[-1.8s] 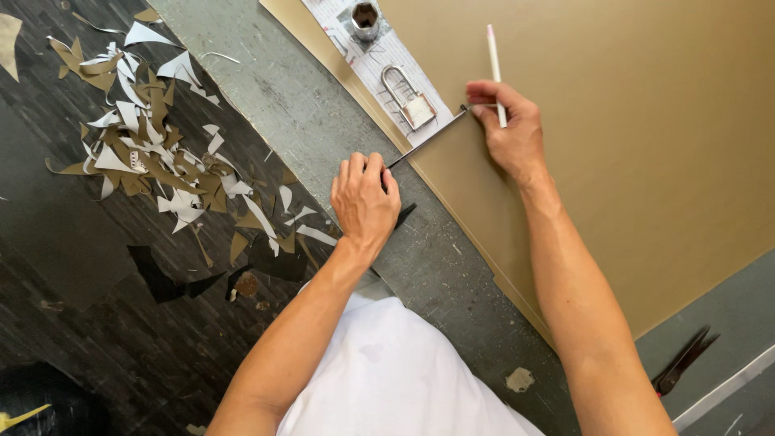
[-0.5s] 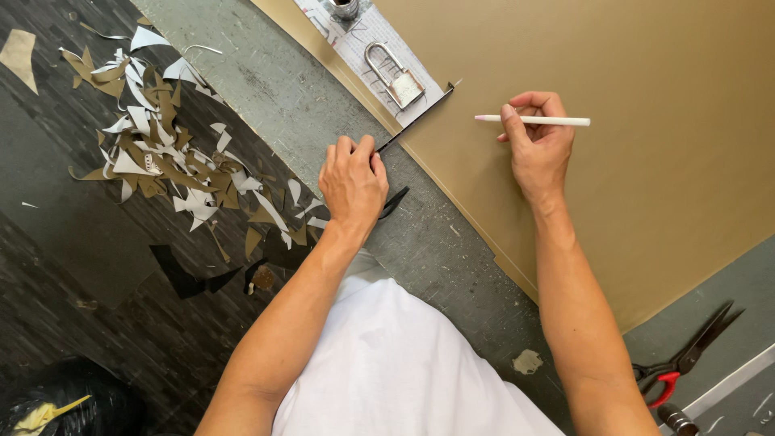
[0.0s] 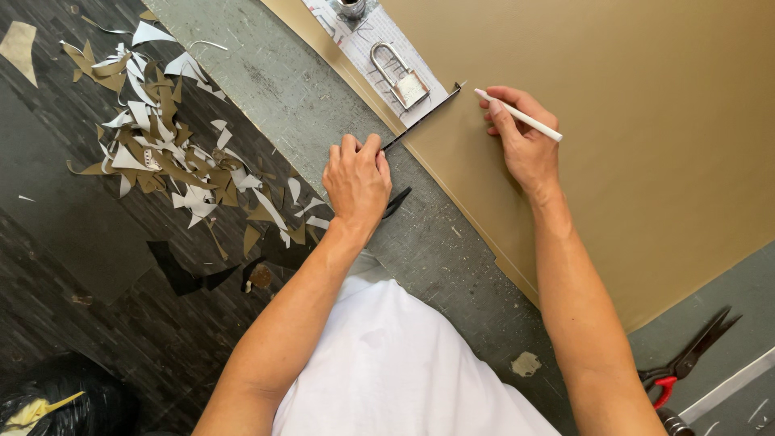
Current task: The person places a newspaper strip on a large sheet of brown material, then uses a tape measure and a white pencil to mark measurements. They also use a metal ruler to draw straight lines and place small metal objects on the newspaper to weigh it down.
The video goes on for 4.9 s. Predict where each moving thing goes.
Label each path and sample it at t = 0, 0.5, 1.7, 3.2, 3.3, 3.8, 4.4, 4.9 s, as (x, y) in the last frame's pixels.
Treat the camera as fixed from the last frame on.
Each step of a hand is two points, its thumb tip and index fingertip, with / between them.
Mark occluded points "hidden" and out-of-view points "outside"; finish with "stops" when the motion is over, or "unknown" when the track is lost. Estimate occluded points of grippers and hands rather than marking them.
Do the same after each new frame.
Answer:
black tape measure: (380, 155) (378, 154) (379, 154) (378, 152) (378, 152) (377, 150) (379, 145) (377, 136)
white pencil: (518, 115) (515, 114) (505, 114) (504, 111) (505, 112) (500, 105) (497, 96) (544, 142)
left hand: (381, 153)/(376, 150) (379, 153)/(374, 152) (380, 154)/(374, 153) (380, 152)/(374, 150) (380, 151)/(374, 149) (379, 150)/(372, 149) (378, 148)/(372, 146) (380, 130)/(372, 128)
right hand: (495, 102)/(488, 91) (490, 102)/(483, 92) (480, 103)/(476, 92) (480, 102)/(476, 90) (481, 102)/(475, 90) (475, 95)/(470, 88) (473, 90)/(468, 84) (523, 125)/(517, 112)

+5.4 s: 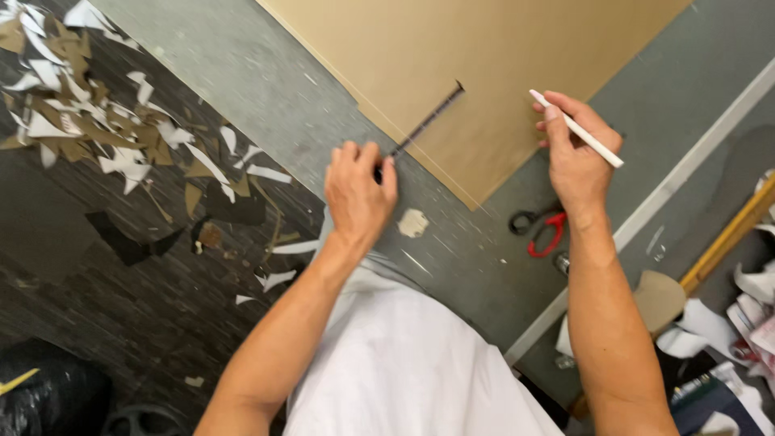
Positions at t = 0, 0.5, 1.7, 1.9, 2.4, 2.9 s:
black tape measure: (380, 171) (442, 231) (440, 229) (441, 234) (439, 231) (402, 230)
white pencil: (576, 128) (580, 196) (562, 195) (558, 195) (580, 200) (593, 211)
left hand: (387, 159)/(375, 162) (457, 234)/(447, 235) (453, 233)/(444, 235) (453, 234)/(444, 234) (452, 232)/(440, 234) (409, 224)/(403, 218)
right hand: (550, 107)/(546, 93) (559, 184)/(556, 166) (538, 189)/(535, 179) (534, 185)/(531, 175) (567, 181)/(561, 163) (567, 197)/(605, 190)

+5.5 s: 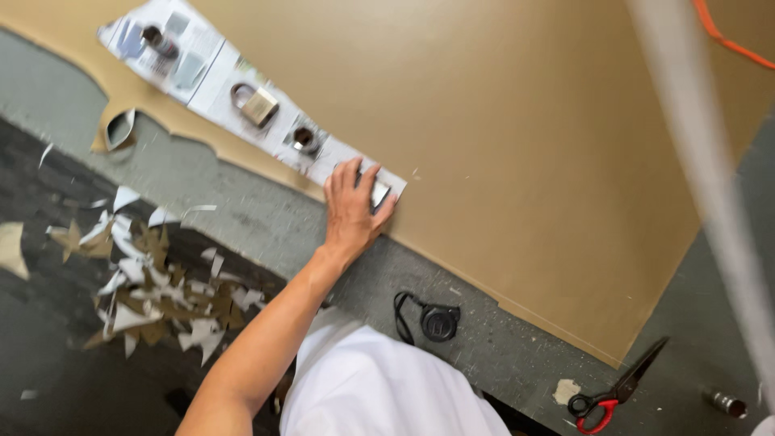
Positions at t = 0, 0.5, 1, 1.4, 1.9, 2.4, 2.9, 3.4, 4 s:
white pencil: hidden (693, 304) (688, 308) (690, 314) (676, 304) (699, 301) (722, 306) (715, 309) (724, 290)
long metal ruler: (708, 176) (556, 214) (563, 211) (650, 244) (590, 239) (568, 228) (574, 212) (608, 213) (635, 211)
left hand: (391, 199)/(374, 169) (374, 190)/(357, 154) (439, 299)/(459, 295) (428, 141)/(442, 111) (416, 139)/(423, 120) (410, 146)/(408, 137) (417, 162)/(417, 151) (427, 181)/(427, 153) (434, 166)/(430, 136)
right hand: (718, 378)/(731, 385) (650, 289)/(661, 289) (647, 298)/(660, 287) (653, 305)/(664, 289) (645, 304)/(652, 277) (667, 293)/(668, 284) (680, 298)/(690, 291) (675, 297)/(686, 288) (689, 279)/(700, 267)

